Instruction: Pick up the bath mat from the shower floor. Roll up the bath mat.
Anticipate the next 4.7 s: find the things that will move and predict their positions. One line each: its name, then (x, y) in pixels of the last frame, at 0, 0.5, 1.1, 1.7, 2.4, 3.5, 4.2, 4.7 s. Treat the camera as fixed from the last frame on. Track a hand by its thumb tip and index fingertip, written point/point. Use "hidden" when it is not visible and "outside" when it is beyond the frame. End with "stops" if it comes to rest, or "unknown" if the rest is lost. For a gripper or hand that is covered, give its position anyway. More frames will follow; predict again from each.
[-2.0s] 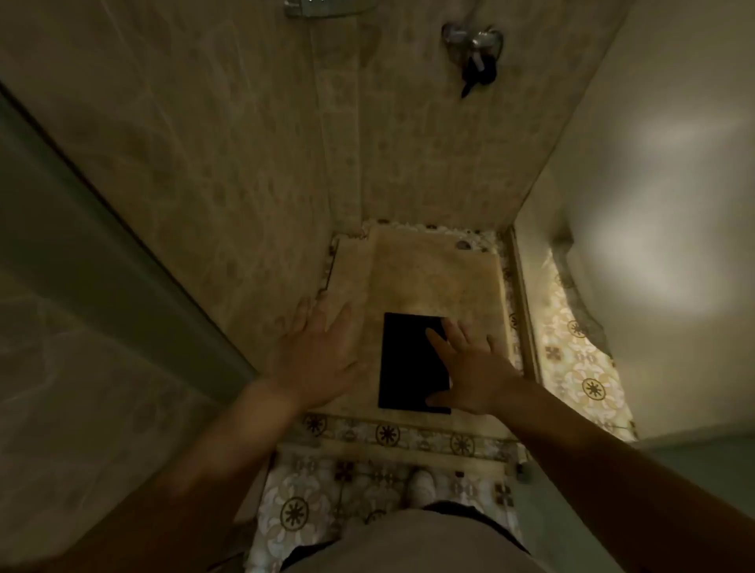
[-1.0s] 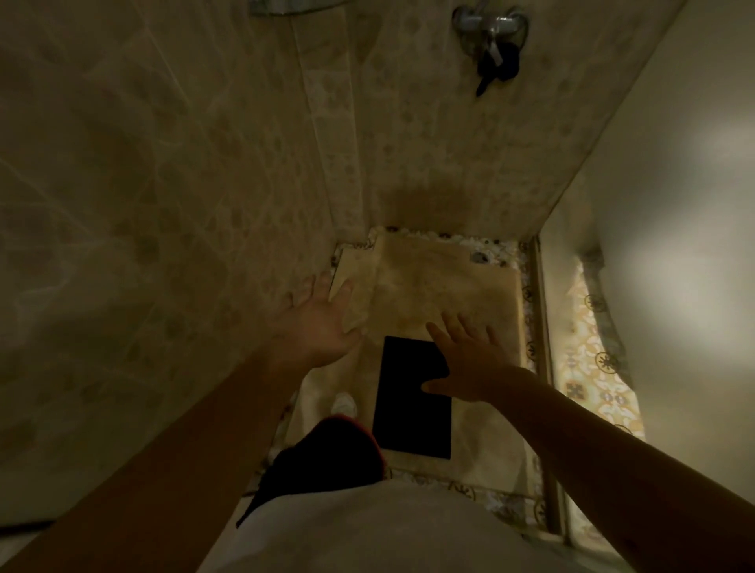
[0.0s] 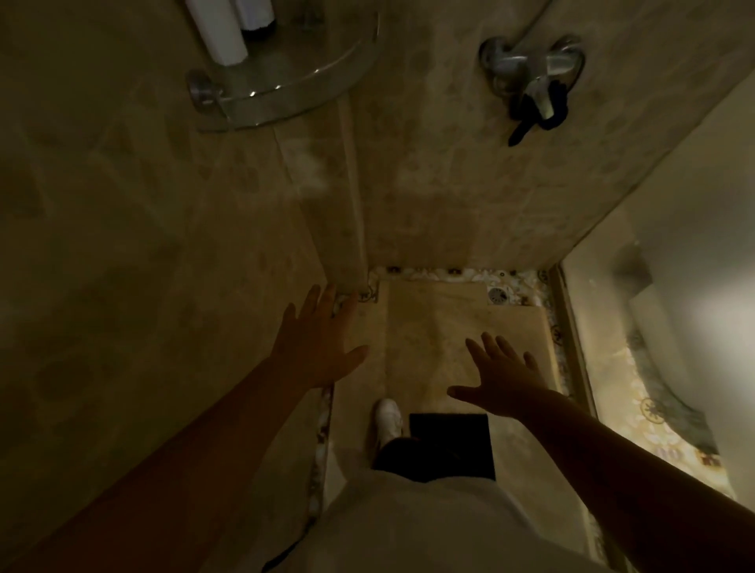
black rubber bath mat: (453, 449) (453, 449) (453, 449) (453, 449) (453, 449) (453, 449) (453, 449) (453, 480)
left hand: (368, 343)/(352, 288) (444, 246)/(450, 201) (561, 224)/(599, 206) (626, 296)/(682, 311) (650, 415)/(695, 482) (558, 405)/(571, 451) (483, 421)/(488, 459) (473, 411)/(474, 441)
right hand: (447, 390)/(468, 335) (470, 306)/(498, 272) (535, 283)/(588, 297) (561, 336)/(592, 384) (564, 401)/(563, 471) (502, 379)/(476, 425) (442, 411)/(436, 445) (432, 414)/(436, 441)

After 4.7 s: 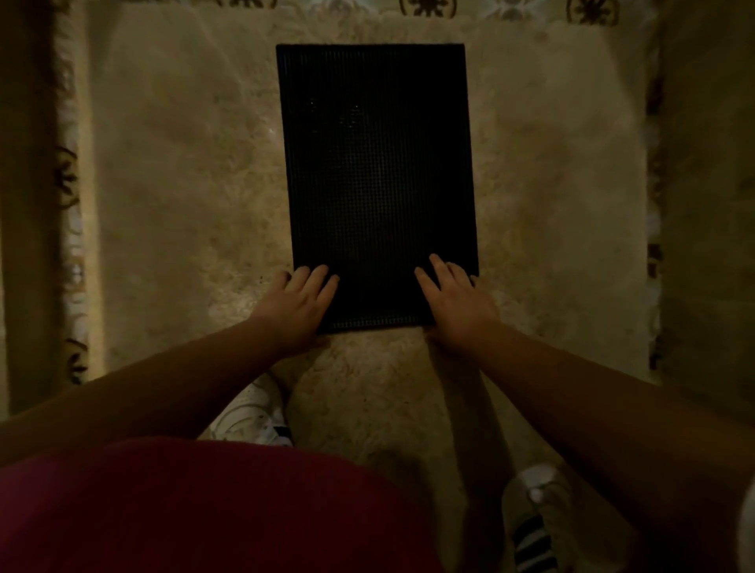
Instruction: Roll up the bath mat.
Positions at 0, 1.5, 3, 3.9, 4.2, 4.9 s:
black rubber bath mat: (379, 189) (381, 173) (380, 171) (375, 185) (373, 184) (374, 176)
left hand: (330, 339)/(331, 271) (329, 302)/(344, 281) (354, 304)/(345, 249) (316, 300)/(321, 284) (344, 297)/(349, 272) (348, 279)/(348, 256)
right hand: (428, 323)/(421, 265) (444, 300)/(431, 275) (442, 291)/(435, 273) (428, 290)/(427, 276) (428, 289)/(424, 275) (430, 263)/(426, 247)

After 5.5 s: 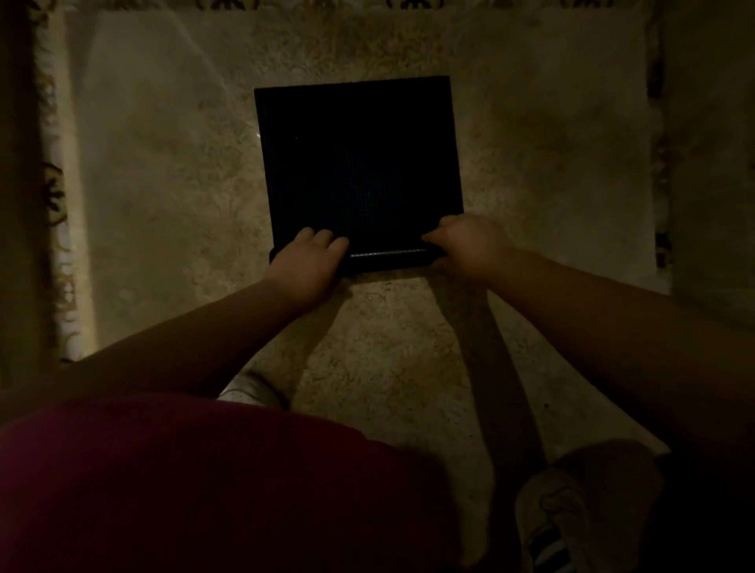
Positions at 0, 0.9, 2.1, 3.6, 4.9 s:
black rubber bath mat: (361, 177) (360, 195) (356, 218) (351, 199) (351, 216)
left hand: (340, 279)/(339, 246) (341, 270)/(342, 246) (332, 279)/(334, 250) (337, 246)/(330, 210) (329, 244)/(318, 212)
right hand: (436, 262)/(426, 241) (429, 275)/(421, 244) (429, 283)/(424, 253) (438, 259)/(445, 206) (424, 250)/(433, 207)

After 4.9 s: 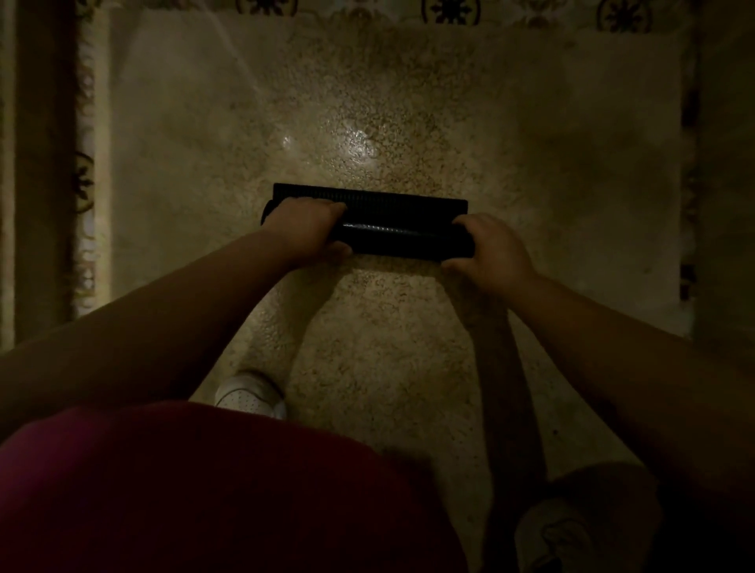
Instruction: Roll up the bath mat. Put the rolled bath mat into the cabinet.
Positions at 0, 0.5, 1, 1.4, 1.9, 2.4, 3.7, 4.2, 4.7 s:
black rubber bath mat: (372, 225) (380, 248) (379, 237) (378, 221) (377, 209) (376, 215) hidden hidden hidden
left hand: (348, 251)/(339, 218) (323, 268)/(311, 228) (325, 247)/(317, 201) (298, 237)/(292, 194) (299, 231)/(293, 174) (287, 230)/(281, 198) unknown
right hand: (442, 264)/(454, 221) (444, 271)/(444, 244) (451, 270)/(459, 225) (455, 255)/(458, 205) (441, 232)/(460, 203) (465, 224)/(467, 190) unknown

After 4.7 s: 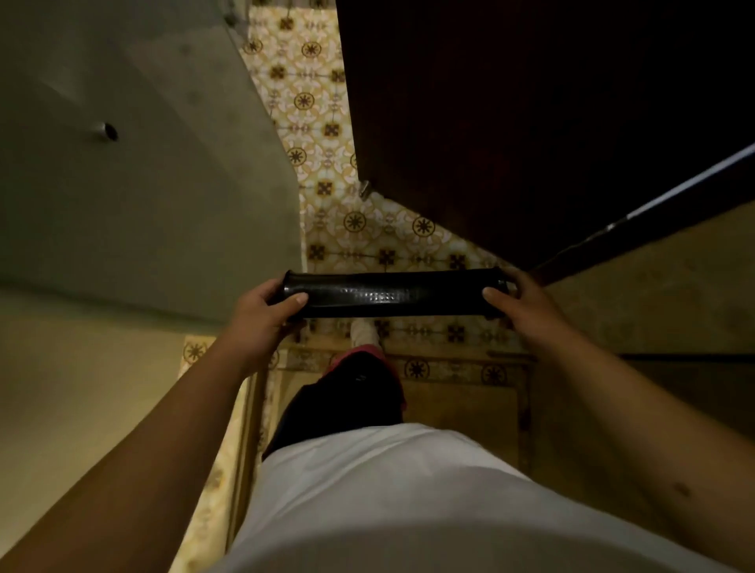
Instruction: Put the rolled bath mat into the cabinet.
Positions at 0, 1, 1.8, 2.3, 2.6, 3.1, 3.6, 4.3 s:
black rubber bath mat: (395, 294) (398, 25) outside outside outside outside outside outside
left hand: (303, 299)/(306, 283) (323, 11)/(319, 9) outside outside outside outside outside outside
right hand: (482, 287)/(492, 269) (471, 26)/(484, 38) outside outside outside outside outside outside

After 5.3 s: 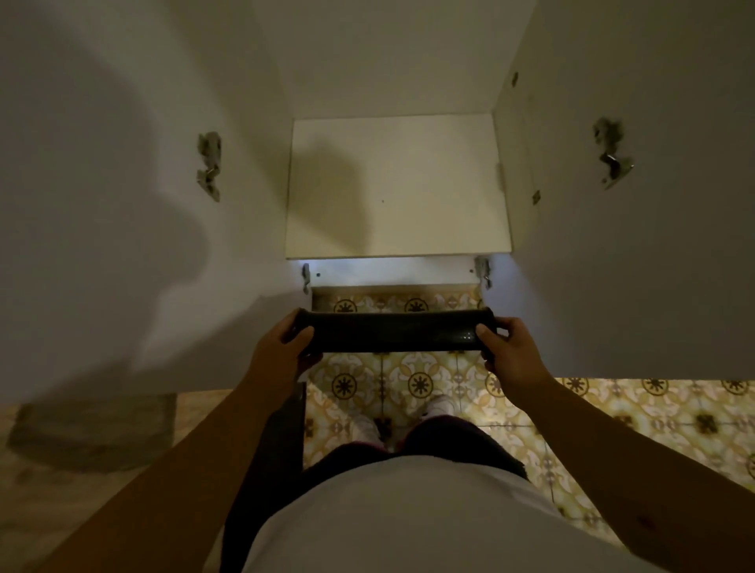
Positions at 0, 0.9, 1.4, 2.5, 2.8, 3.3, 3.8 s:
black rubber bath mat: (396, 331) (378, 285) (367, 269) (355, 257) (339, 252) (332, 255) (338, 254)
left hand: (312, 330)/(313, 313) (338, 288)/(332, 278) (338, 277)/(328, 263) (340, 280)/(327, 274) (340, 276)/(325, 274) (342, 278)/(329, 276) (346, 279)/(332, 275)
right hand: (478, 326)/(485, 324) (415, 284)/(425, 279) (396, 272)/(405, 254) (353, 259)/(366, 256) (330, 259)/(347, 246) (334, 262)/(343, 246) (344, 271)/(352, 256)

